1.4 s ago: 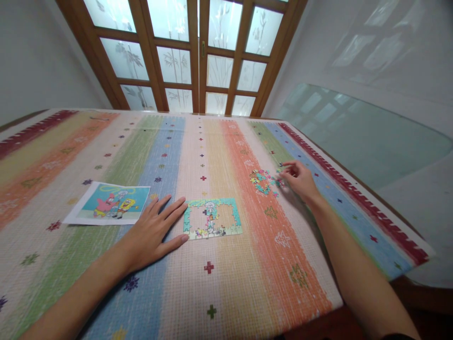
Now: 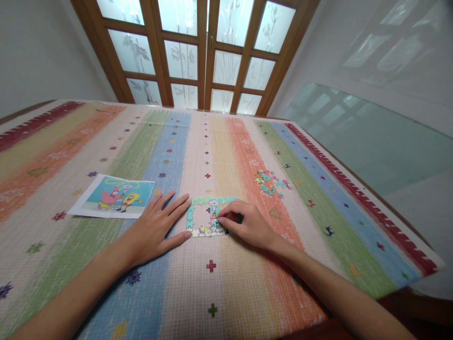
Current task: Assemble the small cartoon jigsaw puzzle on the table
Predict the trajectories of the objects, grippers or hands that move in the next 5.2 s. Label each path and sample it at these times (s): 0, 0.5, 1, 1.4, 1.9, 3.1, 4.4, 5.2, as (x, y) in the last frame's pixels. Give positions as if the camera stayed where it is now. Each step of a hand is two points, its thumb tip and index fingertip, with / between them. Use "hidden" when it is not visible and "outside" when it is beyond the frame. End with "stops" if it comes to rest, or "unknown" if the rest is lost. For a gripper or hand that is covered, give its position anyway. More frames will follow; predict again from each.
right hand: (221, 220)/(219, 222) (221, 225)/(221, 226) (222, 224)/(219, 224) (219, 224)/(219, 225) (220, 225)/(221, 224) (244, 237)/(230, 192) (243, 238)/(229, 203) (242, 238)/(228, 203)

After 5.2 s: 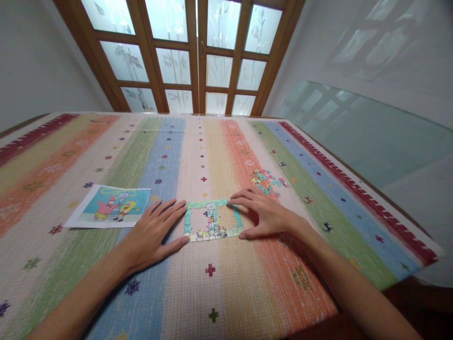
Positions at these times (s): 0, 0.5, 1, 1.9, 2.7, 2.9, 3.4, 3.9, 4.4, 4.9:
left hand: (186, 240)/(190, 210) (185, 239)/(190, 210) (185, 237)/(192, 231) (185, 239)/(190, 238) stops
right hand: (241, 240)/(225, 205) (241, 240)/(227, 205) (241, 239)/(227, 206) (241, 239)/(227, 206) (238, 236)/(228, 208) (238, 218)/(232, 201) (277, 182)/(270, 183) (294, 181)/(288, 180) (285, 184)/(285, 185) (290, 186)/(288, 186)

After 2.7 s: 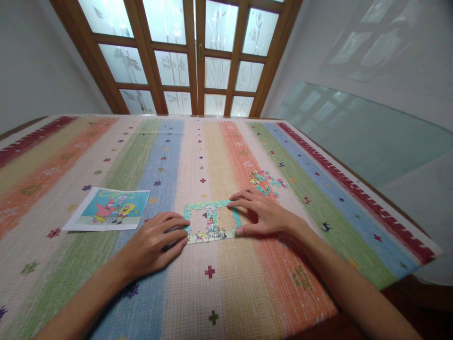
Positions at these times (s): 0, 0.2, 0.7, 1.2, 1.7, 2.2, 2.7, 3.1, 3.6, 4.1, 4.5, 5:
pink jigsaw piece: hidden hidden hidden hidden hidden hidden hidden hidden (266, 172) (266, 172) (260, 174) (222, 209)
left hand: (183, 239)/(189, 239) (183, 238)/(190, 239) (183, 239)/(190, 240) (183, 239)/(190, 241) (184, 240)/(188, 241) (184, 239)/(189, 240) (181, 233)/(188, 227) stops
right hand: (237, 237)/(227, 209) (237, 219)/(231, 203) (275, 183)/(269, 183) (293, 182)/(286, 181) (284, 185)/(283, 185) (289, 187)/(286, 186) (282, 180)/(276, 180) (281, 179)/(276, 179) (265, 174)/(259, 173) (263, 174)/(260, 172) (261, 174)/(255, 173) (225, 206)/(223, 210)

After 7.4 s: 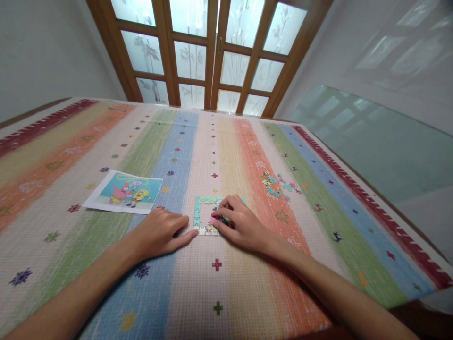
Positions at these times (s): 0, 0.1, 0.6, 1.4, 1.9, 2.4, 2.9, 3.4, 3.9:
left hand: (196, 232)/(177, 237) (196, 232)/(177, 237) (196, 231)/(178, 236) (198, 233)/(182, 236) (205, 232)/(191, 221) (206, 231)/(192, 221) (207, 232)/(192, 221) (197, 222)/(192, 213) (192, 223)/(195, 212)
right hand: (214, 223)/(212, 219) (214, 222)/(212, 219) (213, 219)/(214, 219) (219, 217)/(214, 219) (219, 236)/(212, 234) (220, 235)/(213, 232) (220, 236)/(215, 230) (233, 239)/(227, 199) (234, 236)/(227, 193)

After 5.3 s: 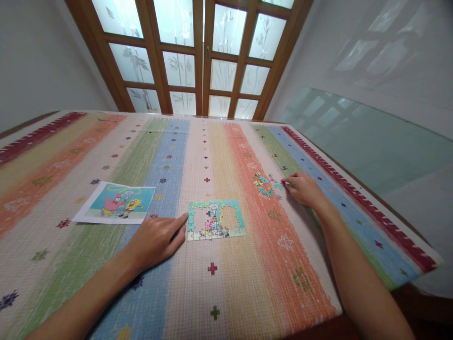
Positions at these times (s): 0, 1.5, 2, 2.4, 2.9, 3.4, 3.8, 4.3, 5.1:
pink jigsaw piece: (283, 182) (203, 227) stops
left hand: (183, 228)/(190, 218) (185, 227)/(189, 221) (185, 227)/(189, 219) (185, 227)/(189, 219) (184, 227)/(189, 219) (185, 227)/(189, 220) (185, 228)/(189, 219) (194, 242)/(188, 220) (193, 240)/(189, 217)
right hand: (288, 184)/(281, 184) (206, 225)/(206, 226) (205, 224)/(204, 228) (211, 232)/(204, 233) (208, 239)/(203, 237) (207, 241)/(203, 238) (218, 238)/(210, 208) (233, 241)/(220, 198) (232, 239)/(219, 201)

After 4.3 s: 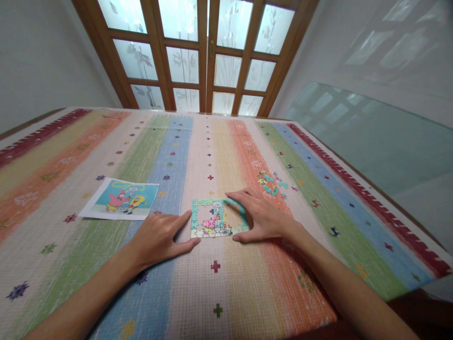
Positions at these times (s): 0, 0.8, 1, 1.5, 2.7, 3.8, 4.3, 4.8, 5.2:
left hand: (197, 239)/(191, 217) (196, 237)/(192, 214) (196, 237)/(192, 216) (196, 237)/(191, 214) (198, 232)/(192, 204) (197, 235)/(194, 207) stops
right hand: (236, 239)/(224, 196) (236, 238)/(223, 199) (235, 237)/(223, 200) (235, 237)/(222, 200) (235, 238)/(221, 201) (282, 180)/(279, 180) (279, 179)/(278, 181) (280, 178)/(282, 181) (274, 176)/(273, 174)

